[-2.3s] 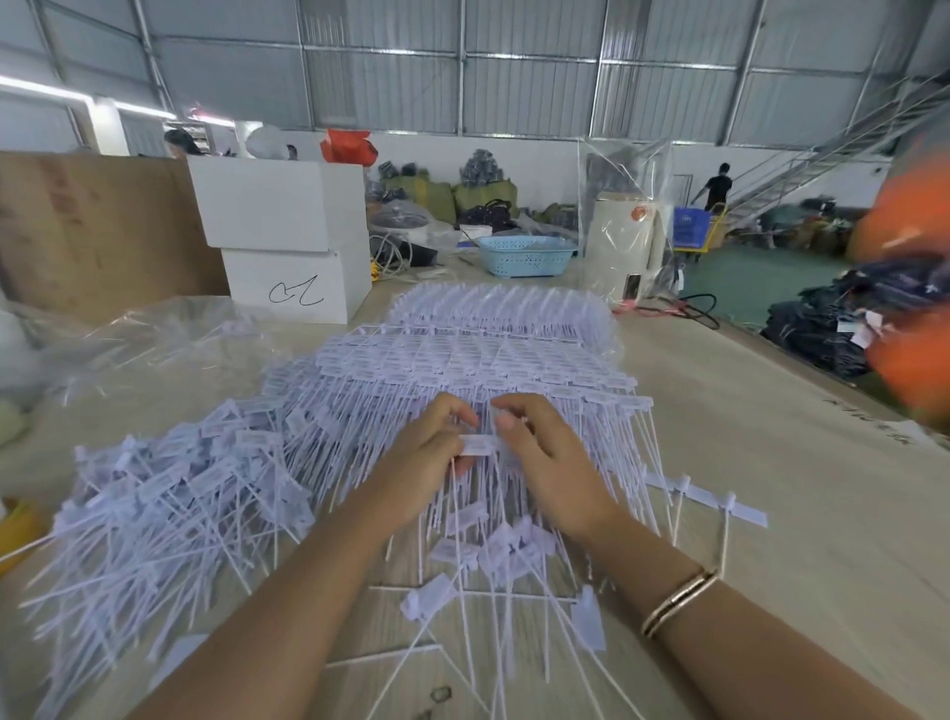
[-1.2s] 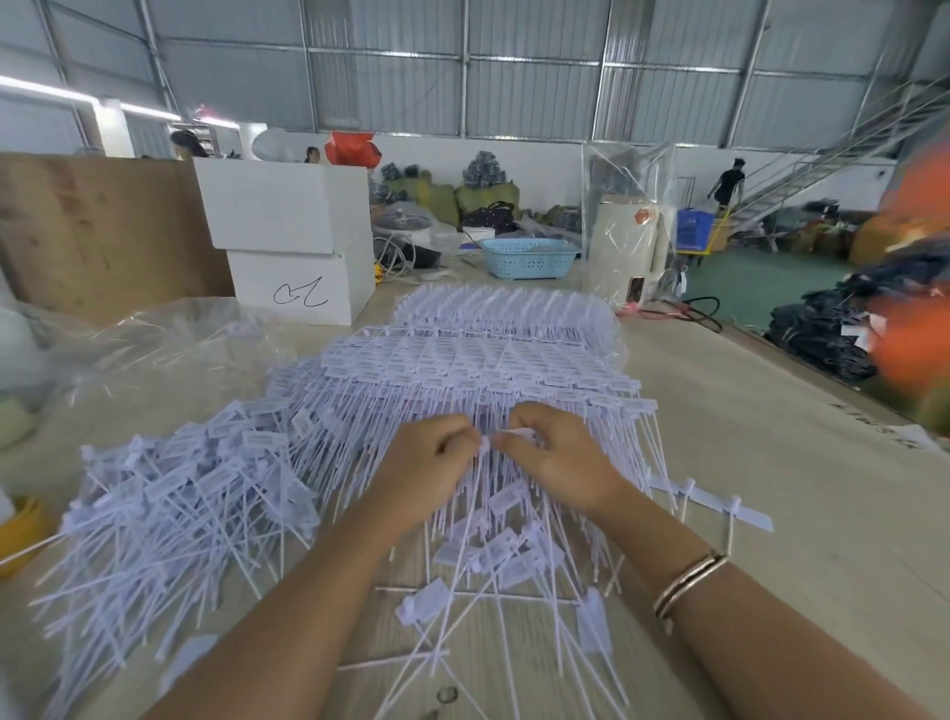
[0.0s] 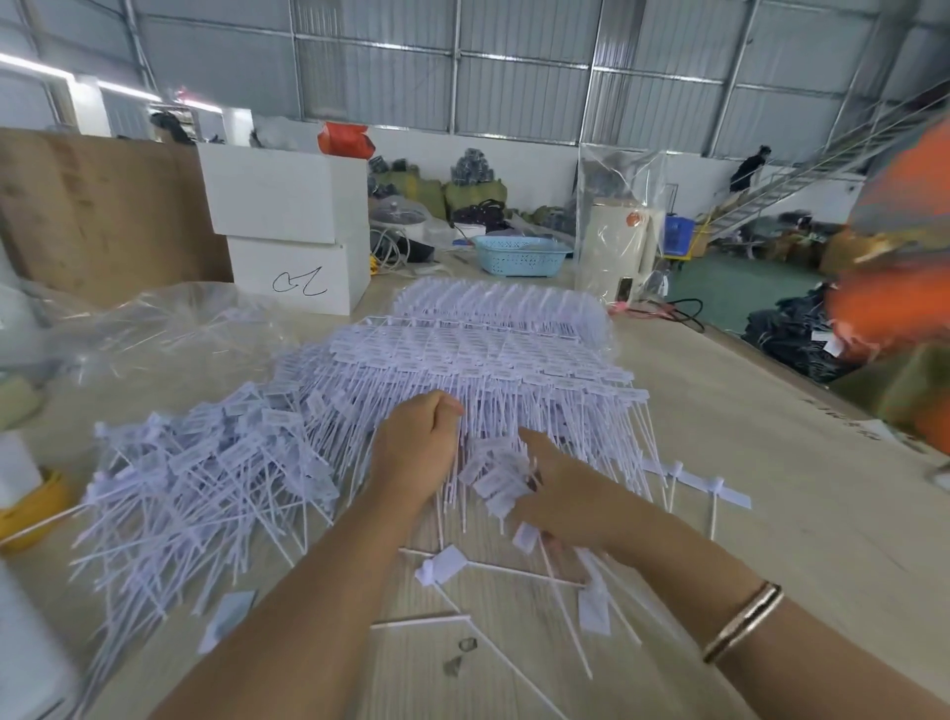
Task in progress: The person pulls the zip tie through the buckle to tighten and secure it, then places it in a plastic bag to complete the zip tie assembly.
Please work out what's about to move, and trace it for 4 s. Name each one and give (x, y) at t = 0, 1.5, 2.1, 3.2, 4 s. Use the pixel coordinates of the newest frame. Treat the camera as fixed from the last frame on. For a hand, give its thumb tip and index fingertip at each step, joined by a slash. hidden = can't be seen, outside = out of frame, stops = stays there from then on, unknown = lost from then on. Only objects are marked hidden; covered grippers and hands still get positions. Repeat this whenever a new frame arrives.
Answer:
strip of joined white zip ties: hidden hidden (534, 379) (517, 394) (492, 374)
left hand: (440, 395)/(459, 406) (449, 412)/(452, 420) (462, 419)/(461, 412) (461, 401)/(459, 400) (418, 398)/(427, 401)
right hand: (507, 501)/(511, 419) (429, 343)/(426, 359) (507, 363)/(514, 358) (454, 469)/(474, 479) (509, 379)/(488, 361)

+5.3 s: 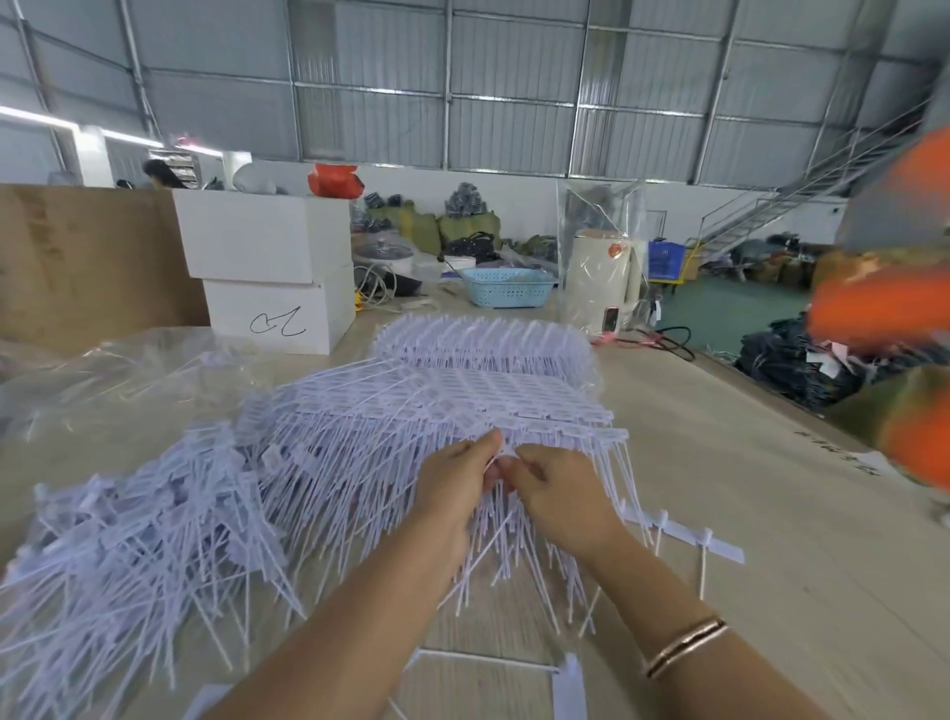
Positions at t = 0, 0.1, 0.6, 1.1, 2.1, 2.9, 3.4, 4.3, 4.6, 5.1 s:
strip of joined white zip ties: (475, 423) (472, 421) (479, 424) (470, 415) (466, 420) (448, 405) (455, 406) (457, 418) (468, 417) (469, 405)
left hand: (500, 431)/(506, 454) (496, 432)/(504, 448) (498, 445)/(518, 467) (469, 421)/(468, 462) (475, 427)/(483, 454) (441, 416)/(454, 435) (482, 418)/(490, 451) (464, 431)/(460, 434) (459, 438)/(477, 428) (434, 411)/(448, 407)
right hand: (502, 457)/(508, 497) (500, 456)/(497, 478) (530, 427)/(548, 460) (509, 442)/(531, 472) (488, 454)/(497, 470) (487, 427)/(504, 454) (468, 445)/(460, 461) (493, 428)/(514, 455) (480, 431)/(499, 460) (515, 415)/(515, 426)

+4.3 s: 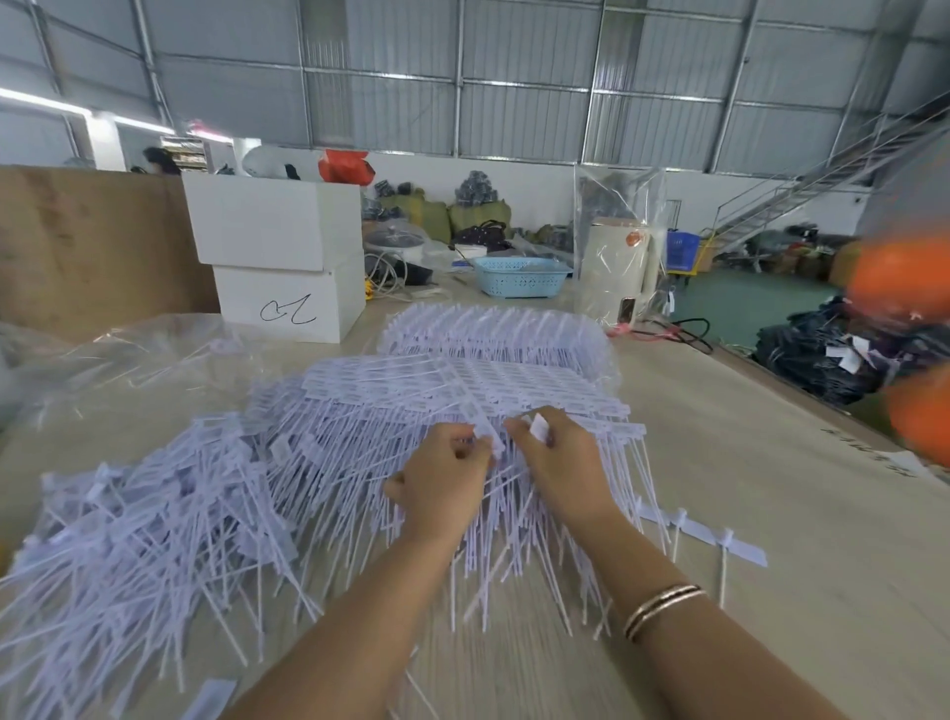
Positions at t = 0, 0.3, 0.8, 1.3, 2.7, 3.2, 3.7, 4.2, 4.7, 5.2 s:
strip of joined white zip ties: (472, 411) (484, 411) (485, 398) (481, 396) (472, 371) (470, 374) (483, 378) (509, 432) (528, 430) (527, 425)
left hand: (480, 425)/(475, 427) (474, 432)/(493, 422) (450, 404)/(463, 400) (471, 403)/(475, 423) (459, 345)/(457, 391) (463, 328)/(427, 374) (477, 385)/(452, 394) (470, 454)/(441, 458) (459, 451)/(461, 472) (384, 427)/(376, 470)
right hand: (510, 422)/(531, 450) (496, 425)/(516, 455) (533, 409)/(533, 421) (507, 412)/(528, 443) (579, 370)/(578, 385) unknown

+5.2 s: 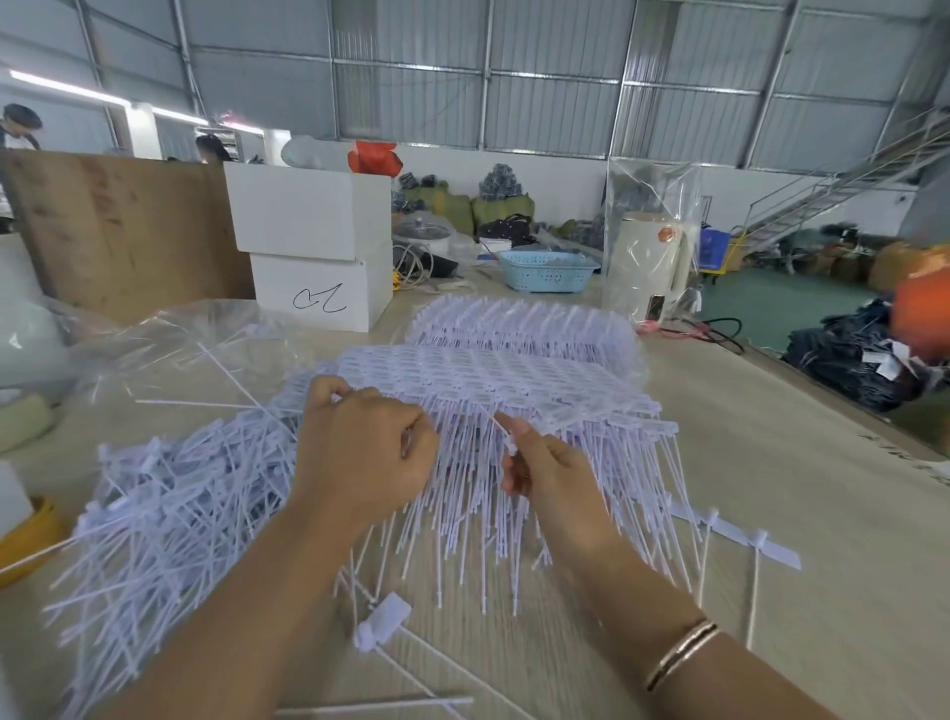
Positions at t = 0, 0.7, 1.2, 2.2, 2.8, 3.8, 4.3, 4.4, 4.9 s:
strip of joined white zip ties: (561, 417) (546, 418) (558, 432) (559, 426) (537, 443) (556, 427) (552, 442) (540, 445) (533, 435)
left hand: (421, 413)/(411, 456) (504, 480)/(508, 431) (497, 453)/(477, 452) (415, 431)/(409, 444) (475, 444)/(476, 440) (407, 410)/(386, 452) (500, 466)/(489, 439) (484, 434)/(486, 426) (481, 440)/(473, 439)
right hand: (508, 417)/(482, 442) (490, 431)/(473, 482) (505, 427)/(496, 476) (494, 426)/(464, 471) (504, 416)/(445, 483) (500, 425)/(468, 449) (499, 420)/(445, 445) (497, 415)/(435, 452) (504, 419)/(494, 474)

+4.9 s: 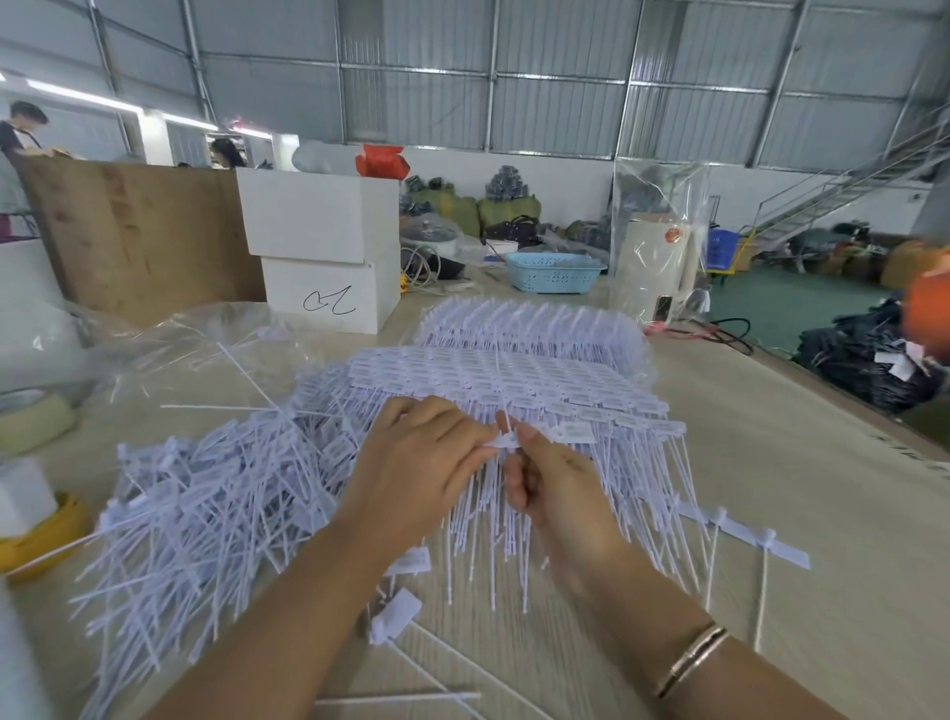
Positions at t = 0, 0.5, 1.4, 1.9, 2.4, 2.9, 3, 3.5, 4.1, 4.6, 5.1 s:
strip of joined white zip ties: (542, 435) (547, 427) (548, 430) (522, 440) (507, 448) (543, 435) (532, 448) (394, 452) hidden hidden hidden
stack of white zip tie strips: (508, 413) (508, 413) (508, 413) (508, 413) (508, 413) (508, 413) (508, 413) (508, 413) (508, 413) (532, 409) (546, 410)
left hand: (491, 440)/(483, 439) (477, 417)/(482, 441) (441, 403)/(426, 429) (507, 463)/(505, 428) (501, 442)/(501, 426) (446, 385)/(469, 399) (446, 383)/(461, 380) (373, 391)/(368, 421) (424, 456)/(417, 421) (430, 445)/(402, 436) (385, 450)/(378, 435)
right hand: (513, 419)/(504, 473) (520, 420)/(472, 429) (520, 420)/(480, 445) (497, 420)/(450, 454) (517, 418)/(478, 424) (538, 408)/(497, 404) (507, 420)/(483, 409) (379, 452)/(370, 461) (450, 455)/(436, 418) (491, 452)/(467, 418) (522, 451)/(496, 417)

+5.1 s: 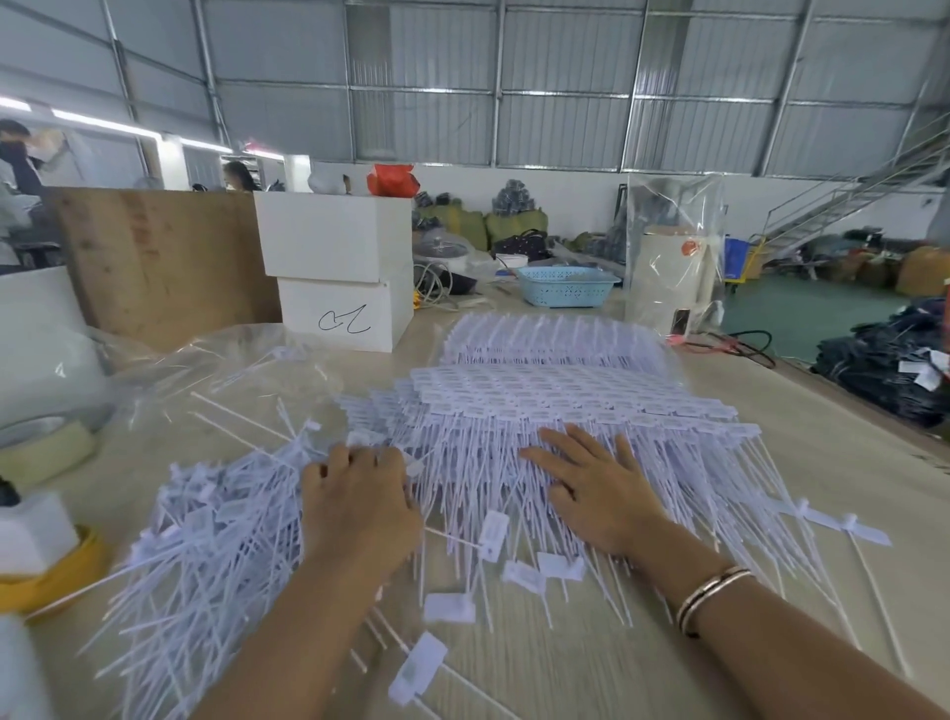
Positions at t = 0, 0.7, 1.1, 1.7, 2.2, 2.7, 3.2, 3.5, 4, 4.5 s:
white zip tie with tag: (448, 607) (448, 607) (448, 607) (448, 607) (468, 653) (426, 634) (237, 484) hidden hidden hidden
white zip tie with tag: (561, 566) (561, 566) (561, 566) (561, 566) (561, 566) (561, 566) (561, 566) (587, 634) (485, 567) hidden
white zip tie with tag: (491, 536) (491, 536) (510, 570) (365, 530) hidden hidden hidden hidden hidden hidden
white zip tie with tag: (522, 576) (522, 576) (522, 576) (538, 578) (524, 496) (282, 474) hidden hidden hidden hidden
left hand: (407, 477)/(400, 461) (348, 466)/(364, 422) (467, 538)/(488, 533) (325, 445)/(332, 454) (511, 618)/(516, 581) (492, 597)/(484, 590) (434, 446)/(442, 448) (336, 442)/(336, 448) (377, 417)/(395, 426) (518, 575)/(464, 582)
right hand: (548, 475)/(520, 440) (505, 508)/(500, 468) (489, 529)/(476, 536) (510, 580)/(495, 559) (503, 476)/(503, 484) (286, 471)/(280, 469) (441, 349)/(444, 368) (566, 634)/(575, 616) (446, 503)/(453, 507) (478, 484)/(492, 498)

